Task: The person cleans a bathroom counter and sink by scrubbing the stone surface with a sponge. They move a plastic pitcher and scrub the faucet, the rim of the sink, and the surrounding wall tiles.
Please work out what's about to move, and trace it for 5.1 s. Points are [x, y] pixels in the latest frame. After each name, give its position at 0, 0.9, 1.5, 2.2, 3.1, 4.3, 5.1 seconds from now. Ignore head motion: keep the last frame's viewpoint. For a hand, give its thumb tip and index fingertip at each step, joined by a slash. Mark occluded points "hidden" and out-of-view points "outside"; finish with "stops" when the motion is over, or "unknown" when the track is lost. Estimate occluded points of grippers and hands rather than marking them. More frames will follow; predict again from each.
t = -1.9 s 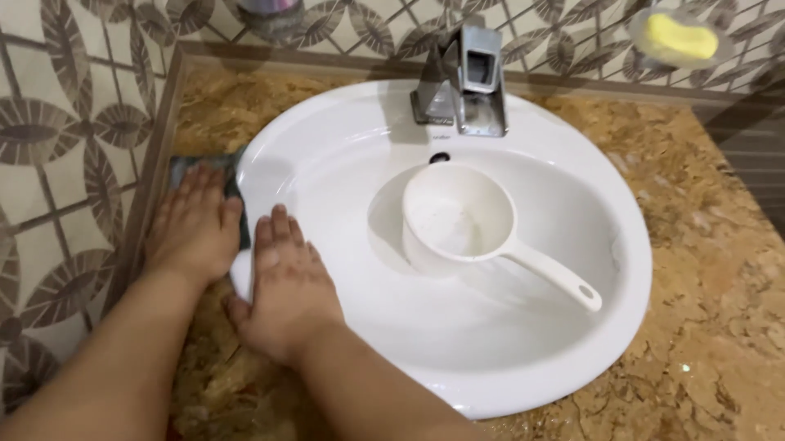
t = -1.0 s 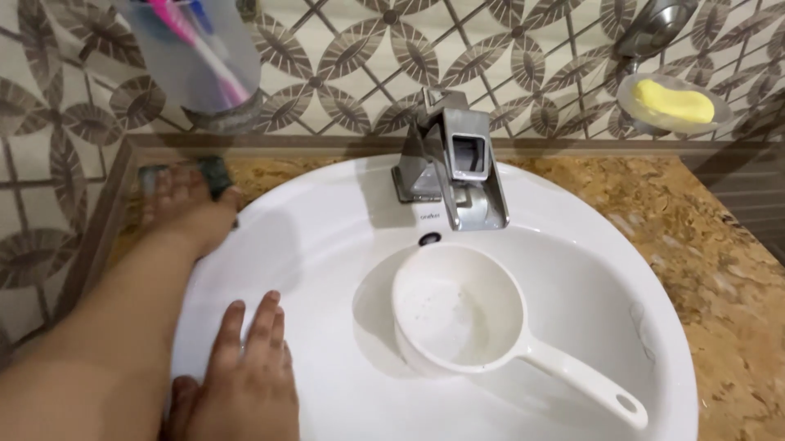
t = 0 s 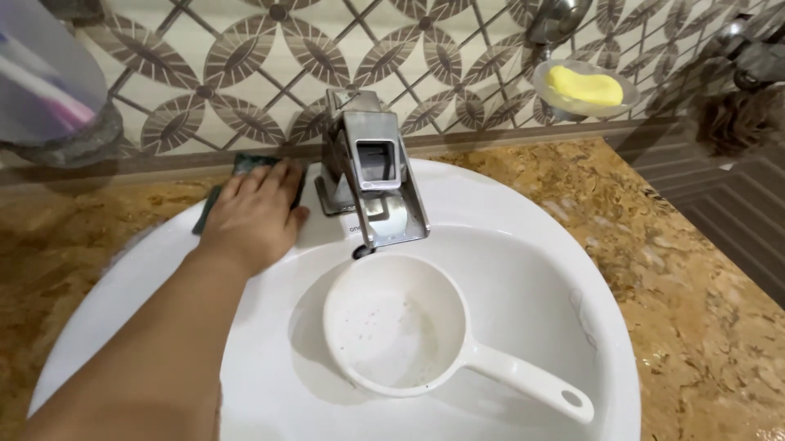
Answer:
dark green scouring pad: [249, 187] [209, 207] [203, 214] [216, 211] [193, 219] [216, 200] [196, 205]
left hand: [303, 209]/[291, 166] [255, 221]/[247, 179] [258, 220]/[241, 174] [254, 212]/[259, 182] [248, 224]/[235, 189] [262, 207]/[259, 171] [237, 208]/[226, 186]
right hand: [184, 382]/[222, 310] [255, 321]/[265, 258] [276, 240]/[278, 185] [283, 265]/[277, 199] [287, 262]/[281, 188] [280, 205]/[280, 170] [255, 206]/[259, 170]

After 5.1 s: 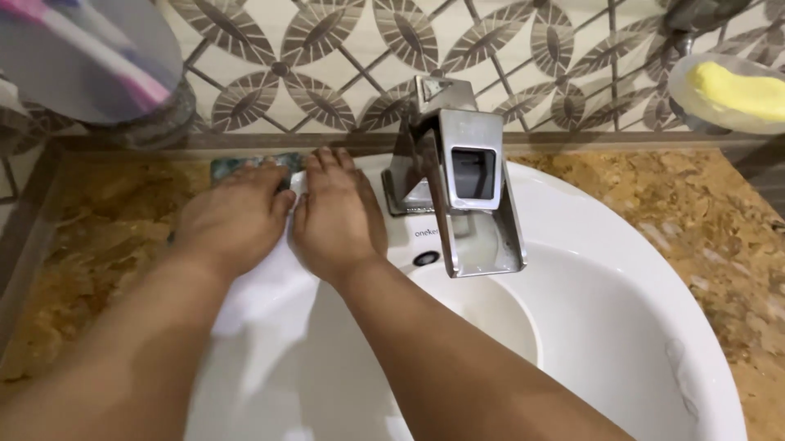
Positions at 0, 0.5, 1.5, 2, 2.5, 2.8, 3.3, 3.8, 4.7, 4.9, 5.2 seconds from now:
dark green scouring pad: [243, 186] [134, 197] [89, 199] [98, 236] [119, 203] [55, 240] [118, 196] [102, 221] [108, 213] [101, 191] [74, 204]
left hand: [284, 195]/[276, 168] [193, 195]/[153, 171] [146, 213]/[112, 171] [102, 218]/[72, 184] [170, 337]/[19, 318] [185, 337]/outside [113, 329]/[14, 305] [97, 326]/[0, 304] [104, 327]/[1, 303] [105, 323]/[8, 301] [104, 317]/[6, 298]
right hand: [304, 195]/[313, 153] [299, 198]/[305, 157] [192, 243]/[230, 184] [144, 269]/[125, 227] [99, 238]/[97, 209] [55, 295]/[26, 244] [85, 242]/[90, 174] [120, 243]/[91, 223] [126, 238]/[93, 208] [103, 221]/[82, 176] [71, 244]/[36, 202]

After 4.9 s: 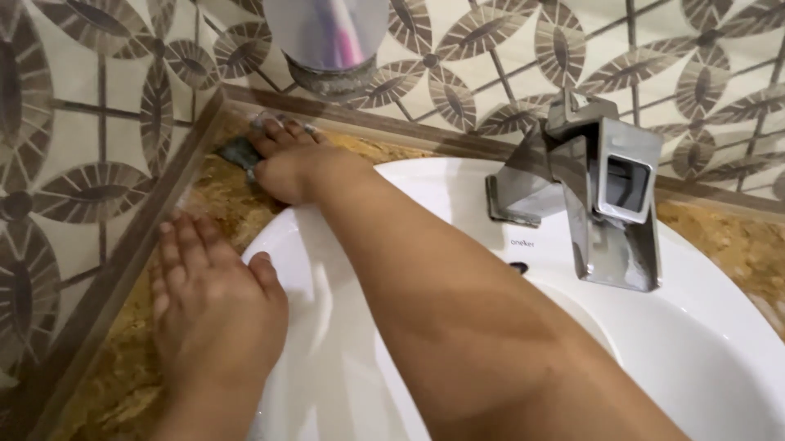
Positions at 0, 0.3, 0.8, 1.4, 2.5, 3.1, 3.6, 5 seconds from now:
dark green scouring pad: [264, 147] [241, 152] [326, 172] [279, 191] [216, 223] [173, 294] outside outside
left hand: [257, 257]/[195, 217] [257, 251]/[193, 214] [262, 251]/[201, 201] [262, 249]/[205, 197] [188, 421]/[148, 351] outside/[117, 379] outside outside
right hand: [260, 172]/[251, 131] [233, 184]/[213, 143] [328, 177]/[329, 175] [279, 203]/[275, 196] [185, 287]/[185, 244] [155, 346]/[158, 284] outside outside

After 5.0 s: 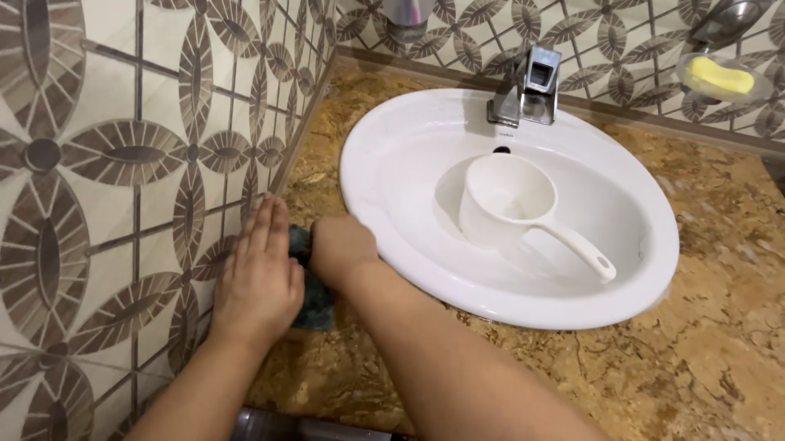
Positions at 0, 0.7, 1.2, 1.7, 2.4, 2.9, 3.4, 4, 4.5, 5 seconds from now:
dark green scouring pad: [308, 277] [318, 279] [303, 217] [305, 215] [314, 154] [332, 148] [326, 172] [338, 167] [337, 132] [362, 131]
left hand: [291, 261]/[272, 201] [295, 260]/[275, 204] [314, 268]/[284, 219] [308, 271]/[273, 216] [326, 264]/[287, 218] [331, 247]/[296, 212] [326, 203]/[296, 166] [337, 148]/[310, 108] [342, 143]/[316, 104] [358, 154]/[333, 116]
right hand: [317, 256]/[322, 248] [316, 250]/[308, 238] [286, 214]/[296, 177] [283, 228]/[287, 219] [289, 172]/[296, 148] [328, 156]/[335, 150] [327, 180]/[326, 168] [327, 176]/[310, 157] [333, 141]/[332, 125] [360, 138]/[362, 117]

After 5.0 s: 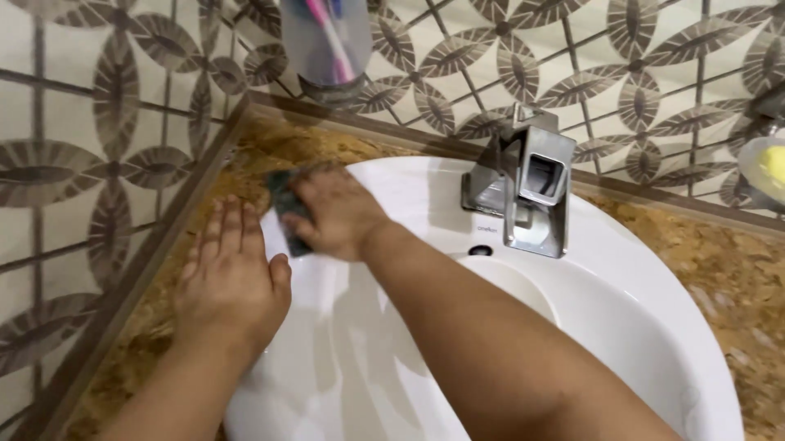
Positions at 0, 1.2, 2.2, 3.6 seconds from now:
dark green scouring pad: [294, 208] [380, 167] [288, 149] [280, 134]
left hand: [280, 255]/[243, 197] [311, 239]/[263, 192] [243, 223]/[208, 176] [268, 232]/[213, 193]
right hand: [290, 222]/[295, 185] [361, 149]/[386, 150] [271, 163]/[278, 132] [238, 153]/[242, 120]

